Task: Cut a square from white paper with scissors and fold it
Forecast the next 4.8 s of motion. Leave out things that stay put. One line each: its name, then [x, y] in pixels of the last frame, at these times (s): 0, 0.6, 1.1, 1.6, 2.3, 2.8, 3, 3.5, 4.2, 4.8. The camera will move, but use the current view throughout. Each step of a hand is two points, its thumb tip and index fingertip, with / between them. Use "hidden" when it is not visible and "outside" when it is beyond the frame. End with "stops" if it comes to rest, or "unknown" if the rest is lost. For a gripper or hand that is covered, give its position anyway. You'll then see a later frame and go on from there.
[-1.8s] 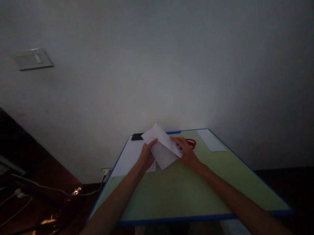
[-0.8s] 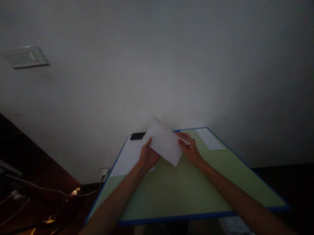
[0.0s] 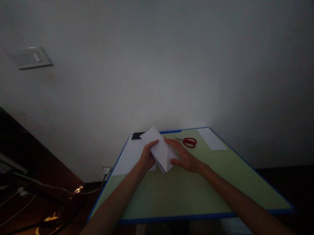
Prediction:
white square sheet of paper: [161, 149] [172, 162] [171, 163] [172, 161] [172, 162] [172, 162] stops
left hand: [159, 141]/[163, 139] [167, 143]/[167, 142] [163, 141]/[162, 140] [162, 141]/[162, 140] [161, 140]/[161, 145] [163, 141]/[161, 148] [163, 140]/[160, 149] [162, 140]/[162, 147] [163, 140]/[159, 149] [164, 140]/[159, 150]
right hand: [170, 162]/[166, 141] [172, 145]/[174, 133] [172, 146]/[174, 133] [173, 145]/[176, 133] [172, 146]/[176, 132] [173, 145]/[176, 132] [172, 145]/[176, 132] [172, 146]/[175, 134] stops

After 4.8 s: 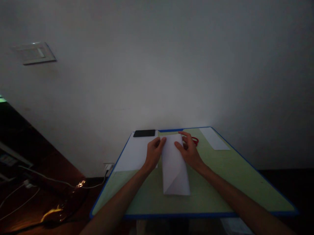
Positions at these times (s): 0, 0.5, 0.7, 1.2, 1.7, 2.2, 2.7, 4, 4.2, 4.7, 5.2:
white square sheet of paper: [174, 163] [174, 163] [174, 163] [174, 163] [175, 163] [174, 165] [173, 167] [173, 157] [173, 155] [183, 134] [181, 134]
left hand: [167, 139]/[161, 148] [166, 138]/[161, 148] [166, 138]/[161, 148] [165, 138]/[161, 147] [165, 138]/[161, 148] [166, 138]/[162, 148] [167, 139]/[162, 148] [160, 136]/[159, 145] [159, 135]/[160, 142] [173, 146]/[171, 146] [164, 138]/[163, 139]
right hand: [176, 143]/[179, 134] [176, 143]/[179, 134] [176, 143]/[179, 134] [175, 143]/[179, 134] [176, 143]/[179, 134] [179, 138]/[180, 135] [178, 138]/[177, 136] [172, 154]/[170, 151] [173, 152]/[171, 149] [184, 133]/[184, 133] [194, 129]/[203, 122]

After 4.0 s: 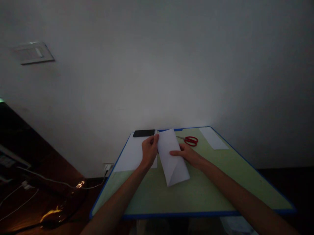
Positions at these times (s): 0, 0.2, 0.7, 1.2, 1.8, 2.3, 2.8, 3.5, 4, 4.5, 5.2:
white square sheet of paper: [172, 157] [172, 154] [182, 133] [180, 133] [185, 164] [186, 167] [184, 166] [183, 172] [182, 171] [183, 172] [180, 164]
left hand: [159, 135]/[158, 144] [158, 134]/[159, 142] [172, 146]/[170, 146] [163, 137]/[162, 138] [171, 145]/[171, 147] [170, 145]/[167, 143] [168, 143]/[166, 141] [170, 144]/[167, 143] [170, 144]/[167, 142] [170, 144]/[167, 142] [165, 141]/[163, 141]
right hand: [171, 154]/[169, 150] [172, 152]/[170, 148] [183, 133]/[183, 132] [193, 129]/[202, 121] [170, 142]/[169, 142] [173, 139]/[172, 141] [173, 138]/[172, 134] [172, 139]/[172, 140] [172, 140]/[172, 140] [172, 139]/[173, 140] [176, 135]/[176, 136]

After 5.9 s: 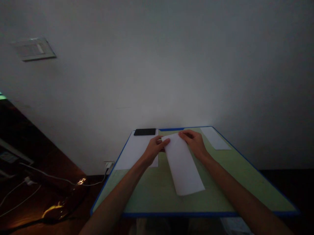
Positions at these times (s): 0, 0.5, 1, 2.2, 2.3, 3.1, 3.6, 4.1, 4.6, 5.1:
white square sheet of paper: [182, 163] [182, 162] [178, 156] [178, 156] [178, 155] [180, 150] [180, 150] [180, 149] [181, 147] [181, 144]
left hand: [170, 140]/[169, 140] [169, 139]/[169, 147] [166, 136]/[164, 144] [166, 136]/[165, 144] [166, 136]/[165, 144] [170, 141]/[170, 144] [173, 145]/[173, 150] [176, 149]/[176, 149] [178, 150]/[177, 149] [176, 146]/[172, 151]
right hand: [179, 133]/[179, 135] [180, 132]/[180, 134] [177, 137]/[175, 139] [177, 136]/[174, 136] [177, 136]/[175, 137] [181, 133]/[179, 134] [182, 132]/[180, 133] [183, 131]/[181, 133] [185, 130]/[183, 132] [188, 128]/[186, 130]

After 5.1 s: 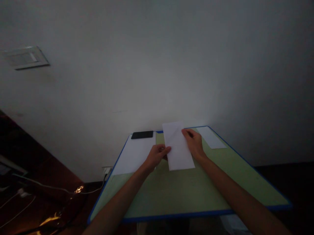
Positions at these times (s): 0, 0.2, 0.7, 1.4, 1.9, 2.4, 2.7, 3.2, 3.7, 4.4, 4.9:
white square sheet of paper: [177, 146] [177, 145] [179, 140] [164, 132] [171, 159] [175, 161] [176, 161] [176, 163] [173, 163] [173, 162] [170, 162]
left hand: [172, 148]/[169, 153] [173, 149]/[170, 152] [172, 149]/[169, 153] [149, 135]/[149, 135] [158, 137]/[153, 144] [163, 140]/[157, 147] [163, 140]/[158, 147] [163, 140]/[161, 143] [160, 138]/[160, 143] [160, 138]/[159, 142] [159, 139]/[158, 141]
right hand: [183, 130]/[181, 132] [184, 130]/[182, 132] [189, 128]/[187, 129] [179, 134]/[178, 135] [172, 139]/[170, 138] [174, 136]/[174, 140] [175, 134]/[175, 139] [175, 135]/[175, 140] stops

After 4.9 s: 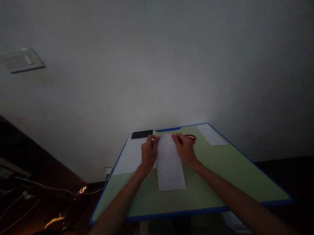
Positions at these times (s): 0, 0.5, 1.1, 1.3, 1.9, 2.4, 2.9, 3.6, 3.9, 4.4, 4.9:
white square sheet of paper: [170, 161] [173, 161] [167, 162] [168, 162] [171, 158] [170, 163] [169, 177] [182, 159] [187, 154] [183, 148] [181, 153]
left hand: [158, 138]/[157, 140] [159, 138]/[158, 141] [157, 138]/[156, 140] [156, 137]/[155, 140] [163, 140]/[158, 138] [165, 141]/[165, 149] [173, 150]/[169, 160] [173, 156]/[168, 165] [172, 155]/[169, 163] [165, 143]/[163, 149] [163, 142]/[162, 144]
right hand: [174, 135]/[173, 140] [170, 138]/[173, 141] [169, 138]/[174, 145] [169, 138]/[175, 145] [173, 136]/[178, 142] [173, 136]/[173, 132] [170, 146]/[170, 149] [185, 135]/[185, 139] [190, 133]/[190, 136] [192, 131]/[192, 133] [178, 140]/[176, 138]

